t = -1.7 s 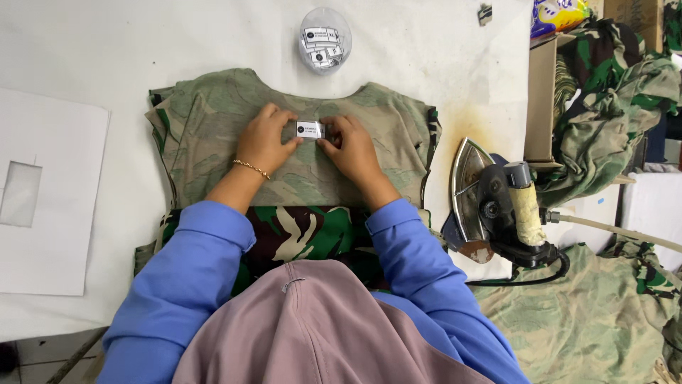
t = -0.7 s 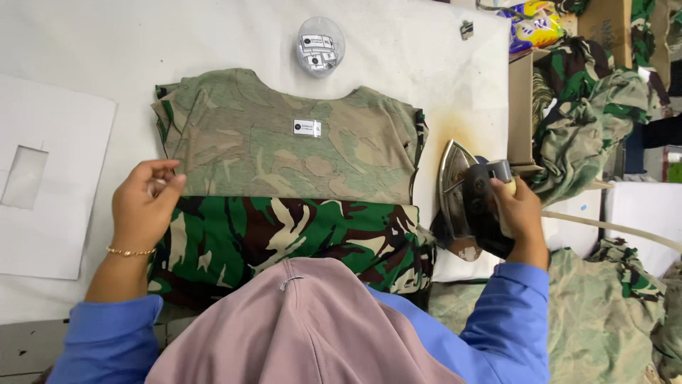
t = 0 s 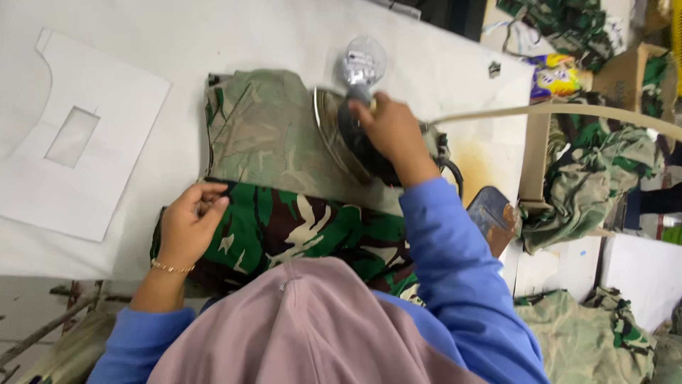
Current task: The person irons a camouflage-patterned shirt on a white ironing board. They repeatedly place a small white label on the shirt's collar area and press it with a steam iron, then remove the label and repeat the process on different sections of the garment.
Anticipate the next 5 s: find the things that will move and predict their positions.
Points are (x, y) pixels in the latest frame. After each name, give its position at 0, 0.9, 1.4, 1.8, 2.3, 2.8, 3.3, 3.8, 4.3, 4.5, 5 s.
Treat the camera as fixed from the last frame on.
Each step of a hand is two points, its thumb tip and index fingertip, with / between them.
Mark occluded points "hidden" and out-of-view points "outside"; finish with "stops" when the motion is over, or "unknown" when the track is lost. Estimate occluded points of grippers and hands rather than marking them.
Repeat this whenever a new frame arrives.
steam iron: (364, 139) (495, 228) stops
camouflage shirt panel: (293, 229) (293, 229) (303, 232) (306, 235) (307, 232) (323, 177) (324, 154) stops
left hand: (223, 200)/(222, 191) (304, 262)/(304, 260) (314, 293)/(305, 267) (300, 275)/(292, 272) (312, 270)/(311, 264) (257, 138)/(252, 136) (271, 88)/(268, 84) (278, 82)/(272, 77) (282, 87)/(275, 83) (283, 89)/(274, 77) (322, 130)/(333, 114)
right hand: (347, 106)/(372, 103) (502, 205)/(531, 193) (345, 260)/(345, 260) (350, 283)/(354, 271) (352, 275)/(364, 258) (407, 190)/(402, 173) (407, 121)/(407, 126) (406, 120)/(409, 122) (391, 119)/(398, 120) (390, 121)/(400, 120) (349, 142)/(358, 111)

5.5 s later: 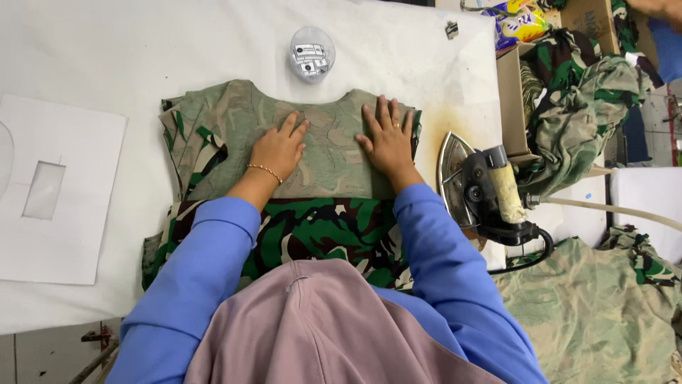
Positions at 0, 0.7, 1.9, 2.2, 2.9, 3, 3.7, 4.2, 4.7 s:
steam iron: (485, 193) (485, 193) (485, 193) (485, 193) (485, 193) (482, 188) (352, 148) (375, 154) (485, 197)
white size label: hidden (312, 227) (303, 128) stops
left hand: (302, 147)/(306, 124) (315, 232)/(312, 212) (293, 136)/(290, 116) (293, 136)/(292, 116) (263, 158)/(261, 144) (239, 184)/(237, 170) (221, 216)/(223, 205) (226, 223)/(230, 211) (205, 183)/(206, 168)
right hand: (356, 135)/(364, 106) (316, 231)/(315, 232) (311, 132)/(311, 115) (312, 131)/(311, 113) (395, 155)/(400, 133) (483, 152)/(500, 141) (330, 133)/(352, 119) (349, 128)/(375, 127) (492, 167)/(509, 172)

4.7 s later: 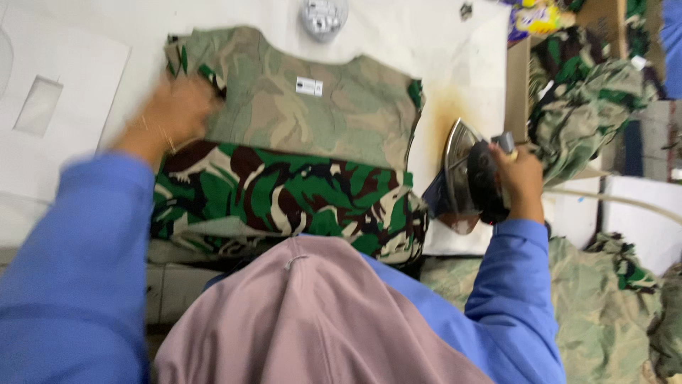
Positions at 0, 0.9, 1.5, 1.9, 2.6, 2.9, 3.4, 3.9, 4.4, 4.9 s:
camouflage shirt panel: (288, 192) (288, 187) (285, 194) (298, 160) (301, 110) stops
left hand: (206, 123)/(208, 108) (276, 241)/(274, 231) (263, 227)/(262, 220) (218, 143)/(217, 130) (242, 45)/(236, 39) (251, 45)/(246, 42) (229, 12)/outside (292, 94)/(291, 58) (292, 88)/(292, 54) (261, 68)/(294, 77)
right hand: (492, 147)/(508, 155) (303, 242)/(311, 236) (326, 243)/(328, 228) (380, 182)/(381, 169) (373, 57)/(381, 57) (359, 78)/(363, 68) (303, 85)/(303, 56) (342, 120)/(359, 89) (330, 6)/outside (304, 66)/(308, 71)

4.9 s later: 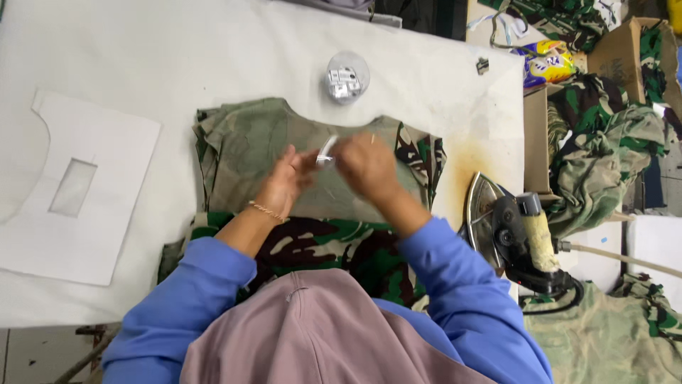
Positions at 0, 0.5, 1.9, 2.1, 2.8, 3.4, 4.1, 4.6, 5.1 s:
steam iron: (515, 237) (515, 237) (515, 237) (515, 237) (515, 237) (515, 237) (496, 233) (356, 148) (473, 207)
white size label: (327, 149) (324, 244) (333, 152) stops
small bunch of white labels: (323, 157) (321, 270) (314, 152) (315, 156) (315, 154) (306, 163) (215, 224) hidden hidden
left hand: (289, 148)/(319, 152) (322, 253)/(335, 245) (322, 163)/(319, 140) (325, 163)/(324, 141) (322, 159)/(323, 140) (313, 170)/(313, 150) (222, 219)/(234, 204) (225, 242)/(240, 229) (235, 245)/(252, 238)
right hand: (334, 153)/(338, 158) (330, 262)/(336, 253) (344, 156)/(346, 135) (342, 159)/(345, 140) (340, 159)/(345, 142) (356, 172)/(361, 159) (500, 207)/(525, 209) (329, 113)/(352, 101) (466, 164)/(484, 164)

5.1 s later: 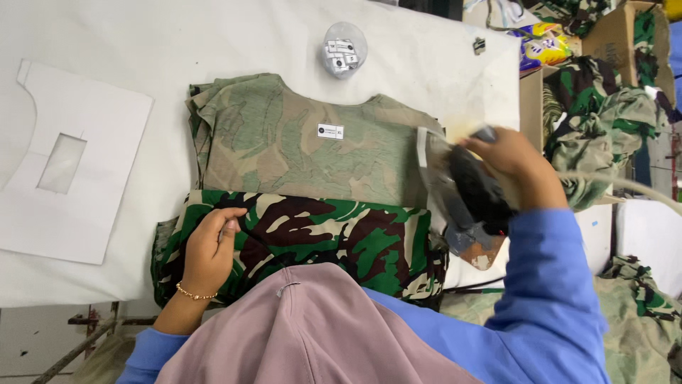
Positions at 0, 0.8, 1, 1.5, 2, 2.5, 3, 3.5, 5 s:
steam iron: (467, 187) (504, 212) stops
small bunch of white labels: hidden (277, 282) (272, 285) (284, 276) (212, 280) (249, 162) (249, 88) hidden (298, 231)
camouflage shirt panel: (307, 235) (302, 229) (299, 231) (299, 231) (303, 236) (318, 182) (316, 148) stops
left hand: (227, 219)/(245, 212) (277, 280)/(290, 273) (281, 288)/(281, 279) (292, 285)/(285, 280) (213, 287)/(216, 278) (260, 165)/(249, 158) (256, 89)/(248, 85) (300, 155)/(300, 155) (287, 189)/(324, 178)
right hand: (461, 140)/(479, 141) (303, 284)/(311, 275) (304, 279)/(312, 275) (313, 271)/(322, 273) (379, 293)/(376, 279) (387, 175)/(394, 172) (391, 108)/(397, 105) (317, 152)/(316, 139) (297, 237)/(309, 223)

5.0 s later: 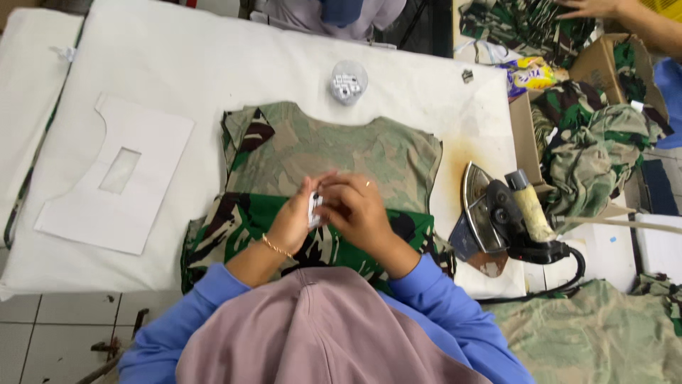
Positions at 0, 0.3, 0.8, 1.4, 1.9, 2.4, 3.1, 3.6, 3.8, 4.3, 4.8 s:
steam iron: (508, 217) (508, 217) (508, 217) (508, 217) (508, 217) (508, 217) (508, 217) (504, 214) (503, 205) (359, 158) (380, 170)
white size label: (315, 205) (320, 205) (320, 209) (331, 207) (332, 149) stops
small bunch of white labels: (313, 213) (317, 217) (317, 219) (306, 194) (312, 167) (317, 144) (266, 153) (220, 161) (199, 192) (197, 210) hidden
left hand: (305, 174)/(335, 171) (304, 169)/(345, 161) (304, 173)/(346, 165) (329, 198)/(325, 190) (325, 151)/(323, 133) (326, 153)/(325, 136) (324, 153)/(326, 137) (236, 156)/(234, 143) (216, 186)/(214, 174) (212, 204)/(212, 192) (235, 194)/(235, 185)
right hand: (312, 208)/(322, 194) (320, 209)/(331, 193) (320, 210)/(330, 200) (331, 196)/(334, 188) (339, 141)/(338, 136) (341, 151)/(342, 137) (341, 151)/(341, 136) (493, 176)/(515, 164) (488, 167)/(502, 159) (329, 133)/(340, 120) (350, 137)/(361, 124)

